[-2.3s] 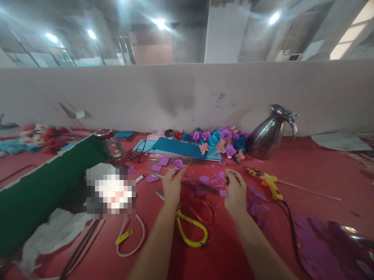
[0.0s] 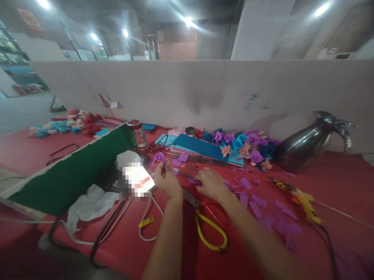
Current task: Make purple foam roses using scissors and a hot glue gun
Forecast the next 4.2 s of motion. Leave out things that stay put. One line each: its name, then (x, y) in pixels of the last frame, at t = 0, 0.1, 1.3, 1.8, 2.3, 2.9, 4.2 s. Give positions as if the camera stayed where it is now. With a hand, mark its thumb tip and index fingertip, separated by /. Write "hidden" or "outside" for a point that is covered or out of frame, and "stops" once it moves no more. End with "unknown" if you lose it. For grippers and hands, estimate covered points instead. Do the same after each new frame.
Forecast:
purple foam rose: (160, 158) (161, 157) (184, 159) (185, 159) (194, 158) (225, 175) (226, 176)
purple foam petal: hidden hidden hidden (197, 180) (212, 173) (239, 175) (235, 175)
left hand: (168, 161)/(168, 162) (171, 160)/(170, 162) (194, 167)/(189, 172) (193, 167)/(188, 172) (200, 165)/(198, 167) (231, 183)/(231, 180) (228, 184)/(229, 181)
right hand: (199, 185)/(196, 183) (200, 185)/(198, 185) (205, 183)/(201, 183) (204, 180)/(199, 182) (217, 177)/(217, 176) (242, 181)/(243, 181) (234, 186)/(233, 181)

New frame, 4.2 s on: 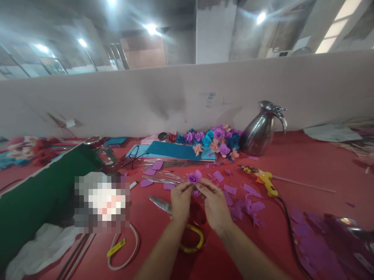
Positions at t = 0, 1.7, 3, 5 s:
purple foam rose: (193, 178) (164, 178) (164, 177) (170, 173)
left hand: (197, 185)/(197, 182) (168, 189)/(168, 187) (161, 187)/(164, 186) (183, 178)/(181, 177)
right hand: (198, 186)/(199, 181) (193, 196)/(188, 197) (175, 187)/(175, 189) (266, 183)/(265, 184)

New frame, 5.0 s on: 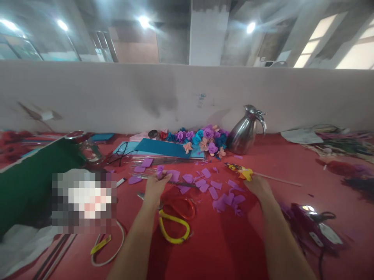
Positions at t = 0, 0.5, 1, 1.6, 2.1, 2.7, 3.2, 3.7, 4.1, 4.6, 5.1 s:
purple foam rose: (160, 170) (170, 164) (178, 160) (178, 160) (179, 160) (179, 160) (179, 160) (179, 161) (179, 161) (178, 160) (188, 165)
yellow hot glue gun: (245, 173) (236, 157) (207, 164) (201, 167) (201, 167) (203, 165) (203, 166) (204, 164) (200, 169) (230, 161) (242, 170)
right hand: (248, 179)/(247, 181) (232, 161)/(232, 161) (204, 171)/(205, 169) (200, 173)/(202, 170) (200, 173)/(202, 170) (202, 171)/(205, 168) (201, 172)/(205, 169) (203, 171)/(205, 168) (200, 175)/(203, 174) (226, 165)/(226, 170) (214, 167)/(210, 165)

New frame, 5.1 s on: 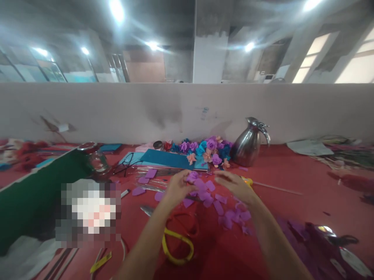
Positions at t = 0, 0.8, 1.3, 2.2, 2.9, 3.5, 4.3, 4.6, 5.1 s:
purple foam rose: (192, 177) (188, 178) (191, 178) (191, 182) (194, 182) (195, 183) (196, 183) (195, 181) (193, 182)
purple foam petal: hidden (206, 179) (202, 180) (200, 181) (199, 183) hidden hidden hidden hidden
left hand: (199, 189)/(196, 179) (188, 187)/(188, 190) (195, 192)/(194, 188) (197, 191)/(196, 187) (194, 191)/(193, 187) (192, 191)/(193, 187) stops
right hand: (218, 179)/(215, 176) (210, 177)/(210, 178) (207, 179)/(207, 180) (203, 181)/(199, 181) (202, 185)/(199, 180) (195, 187)/(193, 183) (197, 190)/(192, 185) (197, 187)/(195, 182) (196, 189)/(194, 185)

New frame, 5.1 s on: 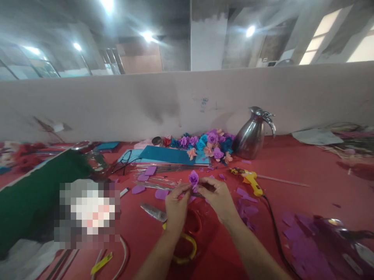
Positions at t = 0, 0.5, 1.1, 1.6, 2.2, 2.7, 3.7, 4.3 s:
left hand: (191, 189)/(193, 186) (191, 187)/(190, 183) (191, 191)/(194, 187) (194, 190)/(195, 189) (195, 190)/(196, 186) (192, 189)/(193, 185) (192, 188)/(189, 190) (191, 186)/(188, 193)
right hand: (196, 187)/(194, 183) (265, 165)/(274, 157) (195, 190)/(195, 190) (197, 189)/(195, 188) (196, 187)/(197, 188) (195, 187)/(196, 187) (193, 190)/(197, 191) (231, 172)/(233, 171)

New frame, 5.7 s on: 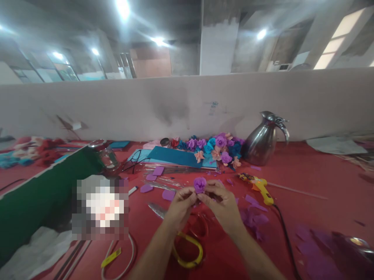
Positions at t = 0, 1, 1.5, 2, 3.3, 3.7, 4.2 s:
purple foam rose: (200, 185) (208, 198) (209, 198) (205, 193) (207, 197) (205, 197) (203, 193)
right hand: (199, 195)/(199, 195) (211, 191)/(210, 196) (212, 190)/(209, 194) (214, 192)/(210, 180) (217, 196)/(204, 191) (218, 198)/(209, 198) (212, 194)/(209, 195)

